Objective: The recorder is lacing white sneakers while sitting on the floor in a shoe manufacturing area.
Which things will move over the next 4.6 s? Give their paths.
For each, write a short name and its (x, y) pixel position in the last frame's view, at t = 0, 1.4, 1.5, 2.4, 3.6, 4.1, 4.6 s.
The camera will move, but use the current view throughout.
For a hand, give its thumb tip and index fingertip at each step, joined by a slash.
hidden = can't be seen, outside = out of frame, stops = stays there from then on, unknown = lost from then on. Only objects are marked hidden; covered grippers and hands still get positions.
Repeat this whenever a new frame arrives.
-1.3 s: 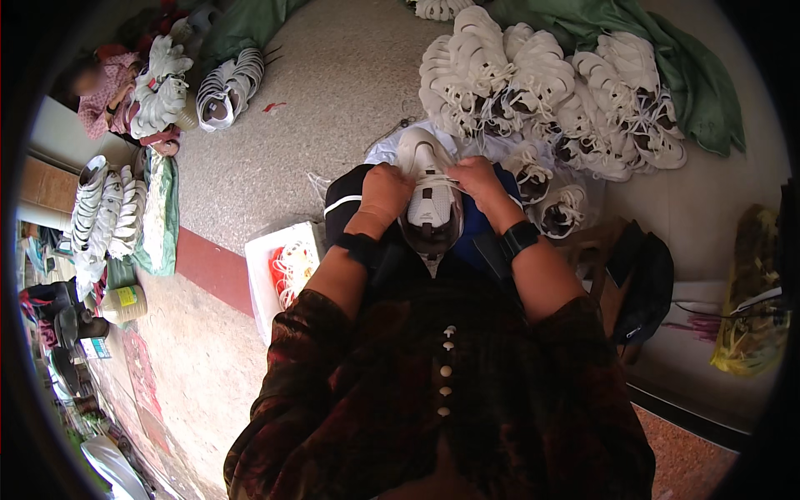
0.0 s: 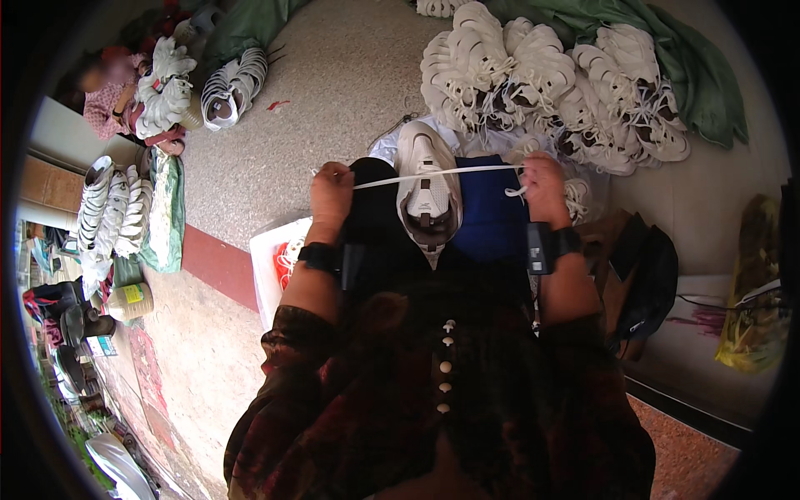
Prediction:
left hand: (358, 172)/(353, 173) (252, 257)/(247, 263) (293, 225)/(291, 233) (413, 182)/(407, 189) (404, 199)/(399, 198) (412, 174)/(411, 176) (413, 173)/(407, 175)
right hand: (517, 161)/(522, 156) (650, 180)/(656, 179) (606, 176)/(611, 178) (450, 172)/(452, 173) (426, 182)/(427, 181) stops

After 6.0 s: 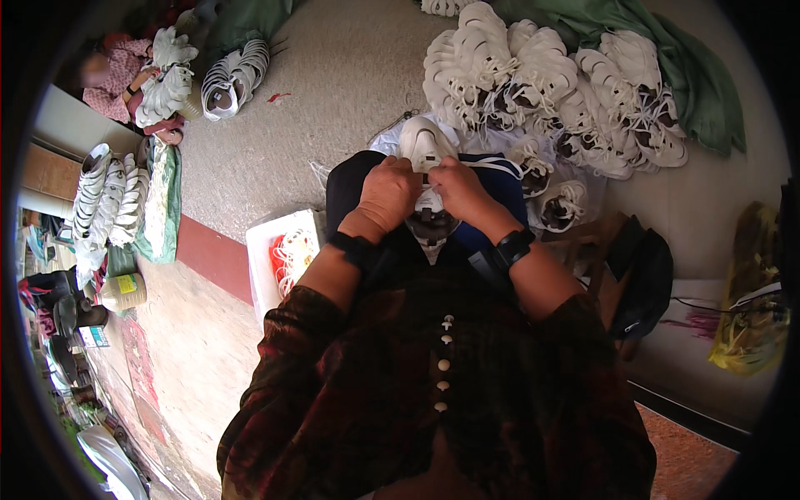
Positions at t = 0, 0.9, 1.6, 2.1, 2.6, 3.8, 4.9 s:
white shoelace: (428, 175) (432, 167) (434, 169) (441, 169) (454, 165) (435, 165) (435, 172)
left hand: (415, 188)/(417, 186) (423, 176)/(424, 175) (421, 179)/(421, 180) (430, 177)/(431, 169) (451, 154)/(452, 154) (431, 144)/(428, 152) (416, 185)/(417, 181)
right hand: (440, 185)/(439, 180) (443, 173)/(438, 176) (440, 177)/(438, 179) (455, 169)/(454, 170) (462, 169)/(459, 164) (454, 179)/(452, 178) (442, 178)/(440, 177)

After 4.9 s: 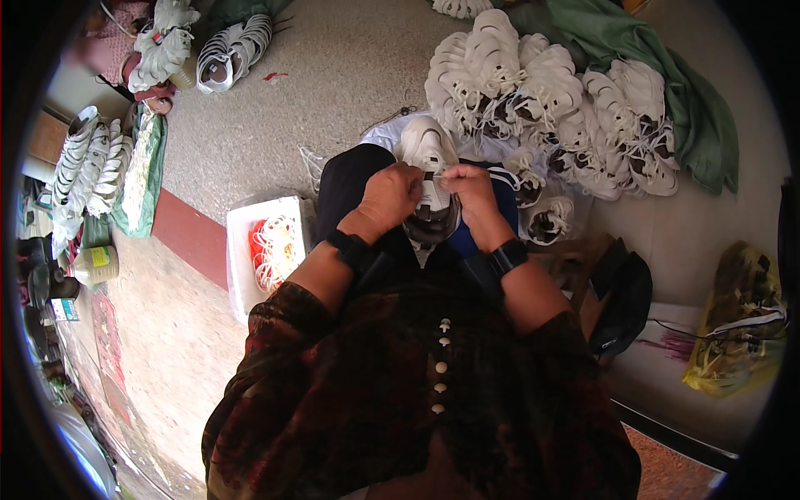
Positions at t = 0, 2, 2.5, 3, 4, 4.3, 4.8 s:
left hand: (416, 186)/(417, 182) (419, 175)/(415, 173) (223, 222)/(223, 217) (409, 167)/(402, 163) (404, 168)/(394, 159) (351, 174)/(347, 169) (403, 184)/(406, 171)
right hand: (441, 182)/(440, 181) (445, 166)/(450, 170) (575, 204)/(577, 204) (450, 169)/(456, 173) (470, 174)/(473, 170) (548, 195)/(550, 192) (454, 190)/(456, 175)

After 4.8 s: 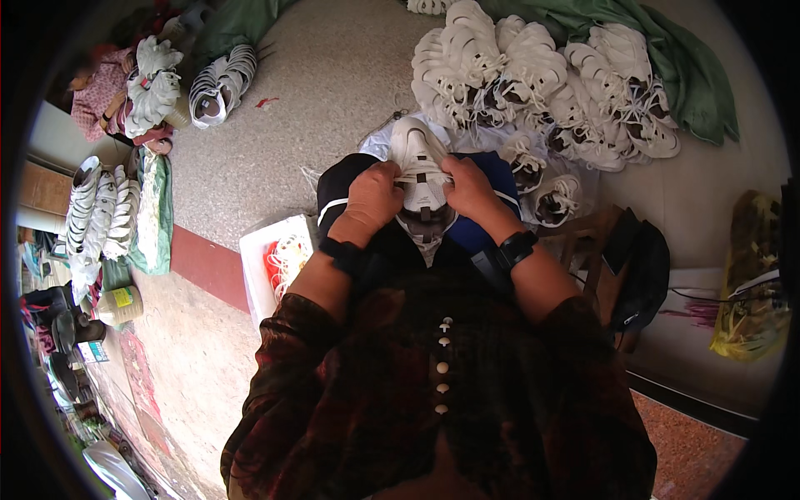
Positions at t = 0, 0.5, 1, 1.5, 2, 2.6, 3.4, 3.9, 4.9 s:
left hand: (396, 188)/(397, 174) (408, 187)/(405, 182) (408, 186)/(406, 186) (393, 188)/(394, 186) (389, 184)/(388, 184) (364, 192)/(364, 191) (243, 264)/(238, 267) (384, 187)/(385, 184) (431, 184)/(430, 186)
right hand: (448, 185)/(448, 169) (439, 173)/(446, 168) (454, 179)/(445, 171) (450, 186)/(432, 181) (446, 186)/(437, 178) (467, 183)/(467, 180) (622, 175)/(624, 177) (456, 173)/(463, 180) (441, 187)/(444, 185)

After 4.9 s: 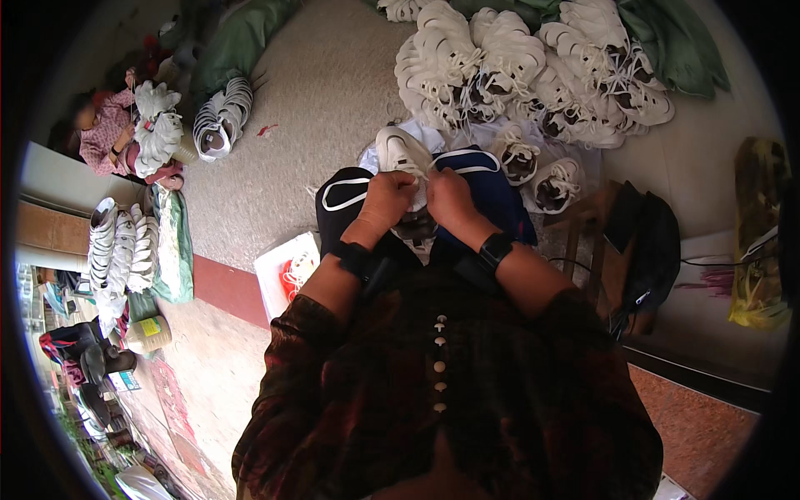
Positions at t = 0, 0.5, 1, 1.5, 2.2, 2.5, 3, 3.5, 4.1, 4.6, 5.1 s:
white shoelace: (418, 171) (403, 181) (395, 182) (402, 172) (396, 173) (405, 183) (423, 178) (407, 192) (409, 183) stops
left hand: (416, 187)/(417, 188) (383, 199)/(381, 197) (386, 183)/(385, 183) (389, 175)/(384, 176) (388, 191)/(384, 188) (385, 196)/(379, 189) (417, 190)/(410, 188) (284, 237)/(284, 236) (392, 188)/(381, 189) (374, 169)/(383, 184) (381, 174)/(383, 175)
right hand: (428, 188)/(431, 186) (427, 183)/(433, 182) (404, 196)/(401, 189) (407, 195)/(402, 184) (400, 192)/(398, 190) (427, 182)/(427, 185) (454, 200)/(455, 206) (544, 172)/(546, 183) (428, 178)/(431, 177) (423, 170)/(425, 174) (435, 160)/(438, 156)

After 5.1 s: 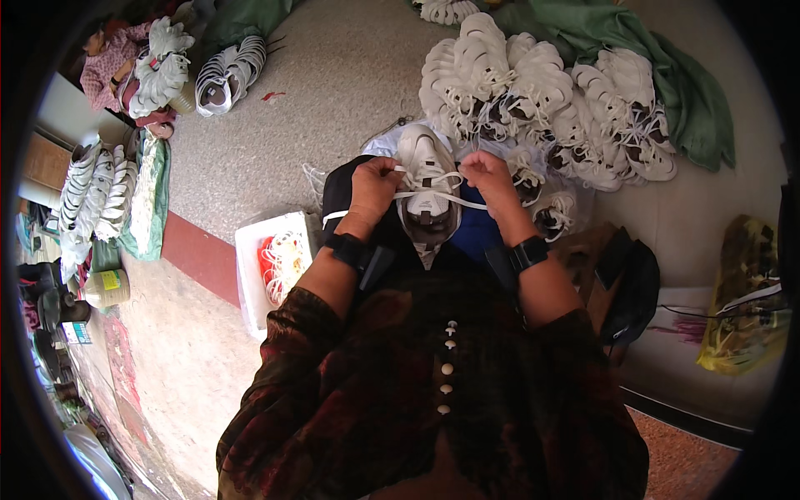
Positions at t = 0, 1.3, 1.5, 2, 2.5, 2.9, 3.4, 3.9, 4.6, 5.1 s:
left hand: (400, 171)/(402, 172) (388, 170)/(390, 172) (391, 172)/(394, 175) (392, 167)/(398, 172) (404, 184)/(402, 194) (402, 181)/(393, 183) (402, 206)/(387, 170) (340, 222)/(342, 209) (410, 181)/(410, 177) (418, 181)/(413, 177)
right hand: (460, 170)/(463, 167) (447, 190)/(457, 203) (448, 193)/(455, 205) (456, 187)/(459, 197) (460, 188)/(462, 198) (463, 184)/(465, 183) (474, 191)/(476, 184) (542, 199)/(544, 194) (460, 198)/(457, 195) (459, 207)/(459, 204)

